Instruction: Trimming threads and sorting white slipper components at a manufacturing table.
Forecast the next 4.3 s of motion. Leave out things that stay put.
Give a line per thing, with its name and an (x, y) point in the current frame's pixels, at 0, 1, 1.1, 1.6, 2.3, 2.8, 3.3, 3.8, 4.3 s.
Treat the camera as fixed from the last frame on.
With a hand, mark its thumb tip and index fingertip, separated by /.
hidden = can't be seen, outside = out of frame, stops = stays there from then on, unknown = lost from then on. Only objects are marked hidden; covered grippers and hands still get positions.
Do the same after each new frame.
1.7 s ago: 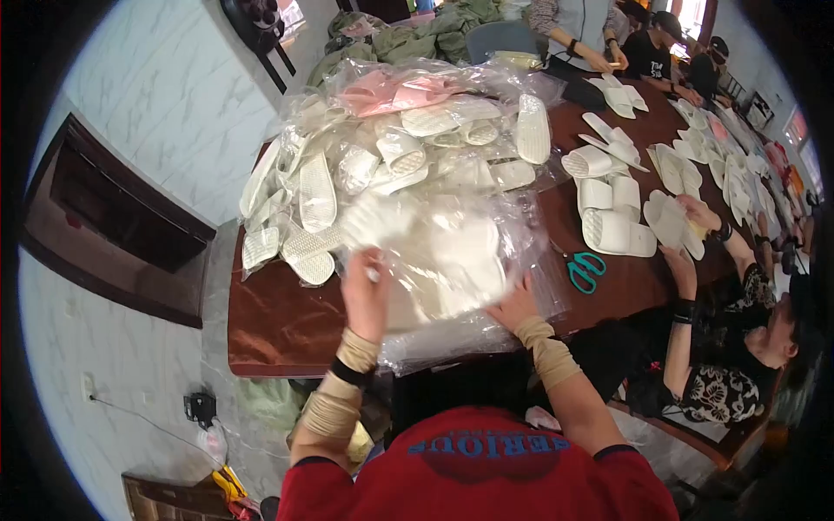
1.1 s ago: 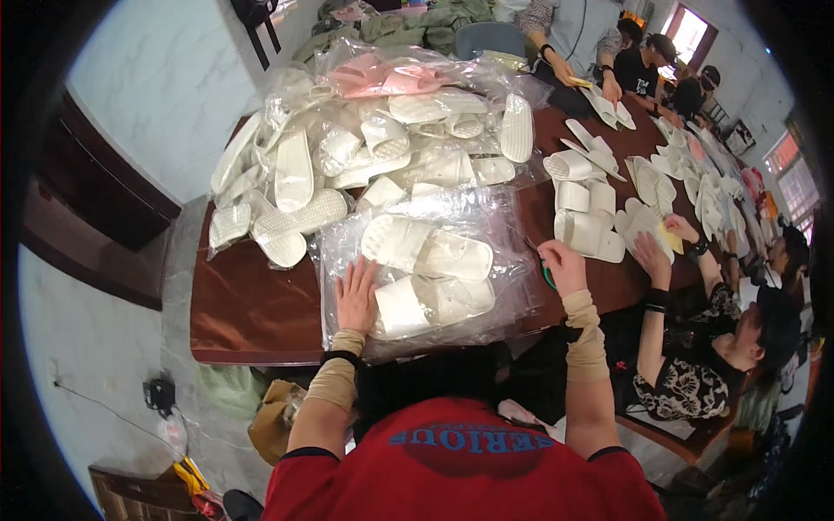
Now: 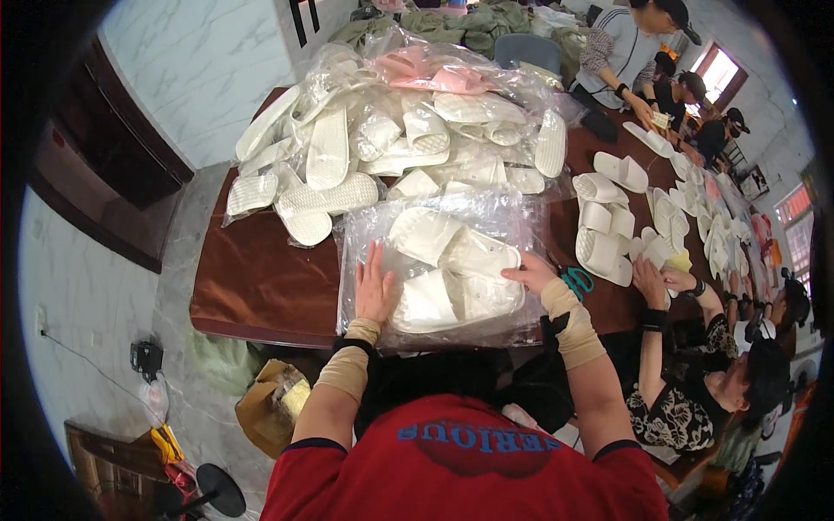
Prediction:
pair of white slippers: (453, 271) (540, 266) (578, 245) (454, 261) (595, 179) (602, 167) stops
pair of white slippers: (322, 206) (322, 206) (322, 206) (322, 206) (322, 206) (322, 206) (324, 207) (408, 220) (429, 264)
clear plastic bag: (322, 203) (322, 203) (322, 203) (322, 203) (322, 203) (322, 203) (318, 210) (402, 229) (447, 264)
left hand: (392, 274)/(381, 247) (394, 274)/(387, 247) (395, 272)/(385, 245) (395, 277)/(386, 249) (397, 280)/(387, 251) (383, 270)/(379, 249) (286, 208)/(273, 217) (402, 289)/(407, 278) (417, 302)/(403, 273)
right hand: (500, 276)/(501, 264) (592, 257)/(600, 243) (634, 250)/(644, 236) (539, 261)/(543, 252) (598, 227)/(594, 223) (482, 290)/(483, 260) unknown

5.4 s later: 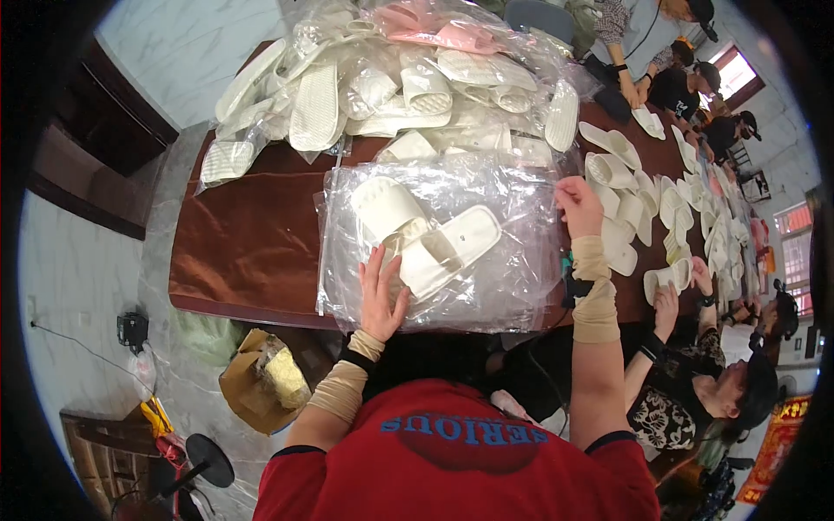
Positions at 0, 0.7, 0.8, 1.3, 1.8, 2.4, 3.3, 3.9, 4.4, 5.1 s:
pair of white slippers: (424, 237) (424, 243) (425, 245) (467, 223) (509, 221) (478, 217) (591, 222) (577, 149) stops
left hand: (405, 289)/(395, 258) (402, 293)/(395, 260) (399, 293)/(391, 259) (398, 287)/(387, 252) (392, 283)/(388, 246) (348, 273)/(326, 251) unknown
right hand: (551, 194)/(551, 179) (486, 248)/(475, 224) (487, 251)/(476, 227) (553, 213)/(545, 202) (600, 226)/(593, 215) (580, 234)/(571, 220) (680, 254)/(677, 242) (539, 267)/(545, 258) (442, 302)/(442, 262) (555, 275)/(565, 256)

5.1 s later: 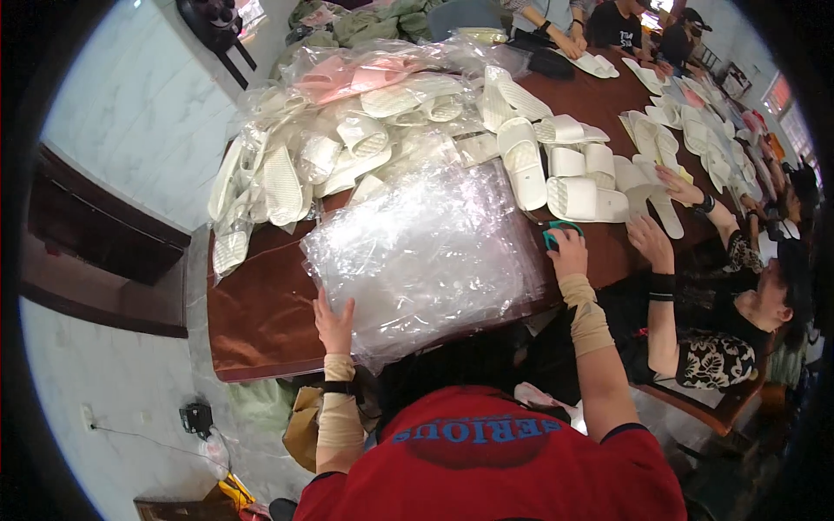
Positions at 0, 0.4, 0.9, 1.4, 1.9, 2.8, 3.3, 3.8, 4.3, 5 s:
pair of white slippers: (232, 240) (232, 240) (232, 240) (232, 240) (212, 230) (410, 281) (410, 281) (410, 281) (414, 288) (397, 258)
teal-handled scissors: (555, 233) (562, 217) (569, 223) stops
clear plastic bag: (232, 242) (232, 242) (232, 242) (232, 242) (205, 225) (406, 260) (405, 265) (414, 272) (413, 269) (400, 257)
left hand: (351, 300)/(322, 285) (360, 293)/(324, 283) (360, 283)/(345, 281) (277, 248)/(240, 238) (168, 220)/(177, 216) (360, 292)/(339, 276) (360, 296)/(342, 281) (355, 295)/(340, 280) (348, 298)/(341, 283) (337, 293)/(324, 274)
right hand: (551, 255)/(552, 233) (560, 233)/(565, 216) (495, 253)/(508, 224) (488, 259)/(498, 232) (491, 263)/(500, 237) (508, 237)/(508, 224) (479, 221)/(486, 213) (482, 232)/(483, 230) (461, 256)/(461, 245) (445, 242)/(446, 234)

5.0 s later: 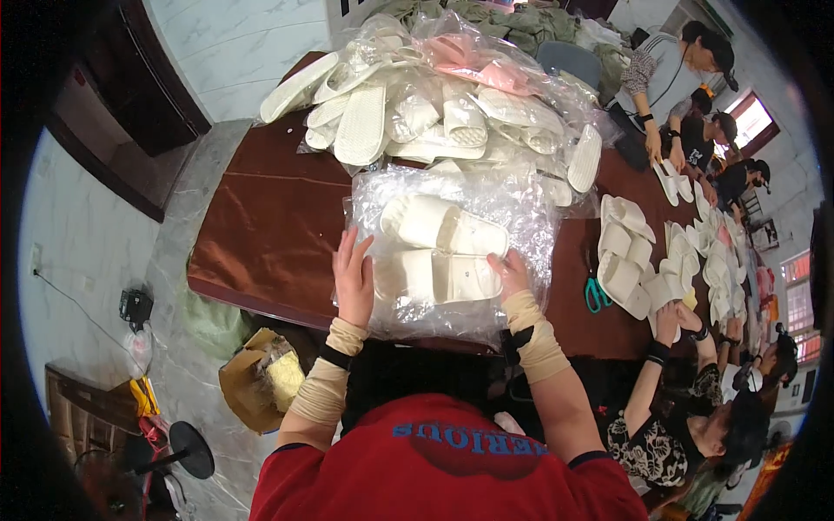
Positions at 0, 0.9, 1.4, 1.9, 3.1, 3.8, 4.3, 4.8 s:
pair of white slippers: (439, 251) (543, 216) (475, 258) (475, 258) (475, 258) (475, 258) (475, 258) (473, 270)
teal-handled scissors: (594, 289) (597, 291) (599, 292) (574, 281) (488, 273) (553, 273) (538, 276) (562, 286)
clear plastic bag: (450, 254) (432, 260) stops
left hand: (365, 260)/(361, 234) (367, 264)/(364, 241) (360, 265)/(359, 241) (426, 253)/(418, 247) (422, 252)/(428, 254) (230, 325)/(235, 322) (230, 398)/(220, 405) (412, 268)/(414, 239)
right hand: (486, 256)/(487, 249) (591, 256)/(592, 243) (569, 281)/(579, 267) (565, 300)/(579, 282) (492, 290)/(501, 257) (556, 277)/(564, 272) (536, 283)/(539, 271) (492, 297)/(510, 274)

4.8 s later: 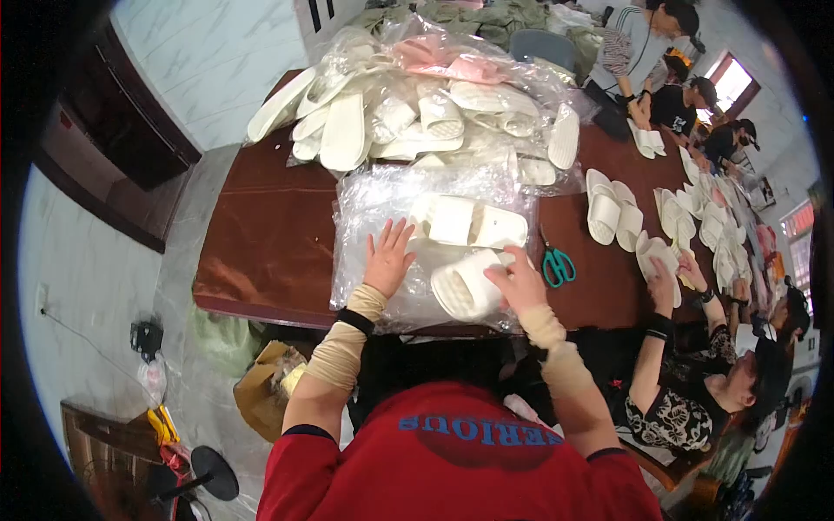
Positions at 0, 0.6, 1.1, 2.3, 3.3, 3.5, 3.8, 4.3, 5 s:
pair of white slippers: (472, 254) (480, 239) (549, 199) hidden (631, 175) stops
pair of white slippers: (563, 137) (563, 137) (563, 137) (605, 153) (472, 269) (463, 268) (460, 266) (455, 280) (468, 269)
clear plastic bag: (564, 139) (564, 139) (564, 139) (603, 149) (449, 256) (443, 257) (444, 255) (442, 260) (449, 251)
left hand: (413, 257)/(412, 229) (426, 258)/(410, 224) (399, 270)/(400, 236) (399, 282)/(391, 253) (383, 281)/(391, 250) (383, 281)/(390, 252) (387, 280)/(390, 251) (395, 276)/(393, 247) (401, 276)/(391, 247)
right hand: (491, 275)/(506, 253) (533, 267)/(522, 262) (570, 224)/(568, 206) (638, 115)/(626, 102) (533, 276)/(534, 265) (518, 285)/(520, 257) (500, 271)/(498, 256) (495, 288)/(497, 259) (507, 271)/(500, 252)

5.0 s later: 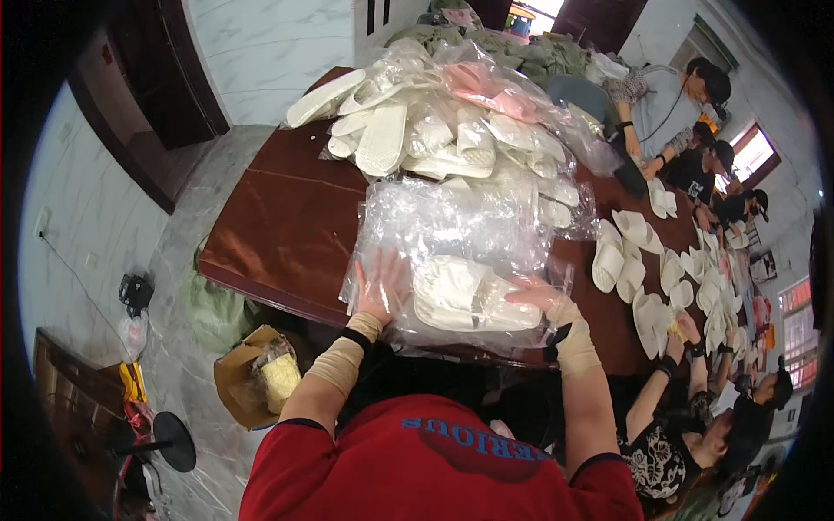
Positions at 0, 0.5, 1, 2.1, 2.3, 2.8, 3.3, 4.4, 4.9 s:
pair of white slippers: (472, 296) (478, 279) (502, 269) (558, 258) (607, 242) (490, 269) stops
teal-handled scissors: (558, 303) (558, 303) (558, 303) (558, 303) (558, 303) (565, 306) (543, 303) (525, 298) (546, 309)
left hand: (406, 291)/(402, 262) (359, 261)/(359, 245) (395, 277)/(396, 245) (392, 286)/(383, 257) (388, 287)/(375, 257) (382, 280)/(374, 252) (414, 270)/(408, 246) (488, 293)/(491, 291) (438, 256)/(453, 250)
right hand: (508, 304)/(504, 285) (513, 285)/(511, 283) (535, 288)/(531, 280) (587, 281)/(589, 277) (627, 274)/(628, 269) (533, 285)/(537, 281) (544, 318)/(556, 307) (521, 312)/(529, 291) (546, 316)/(554, 300)

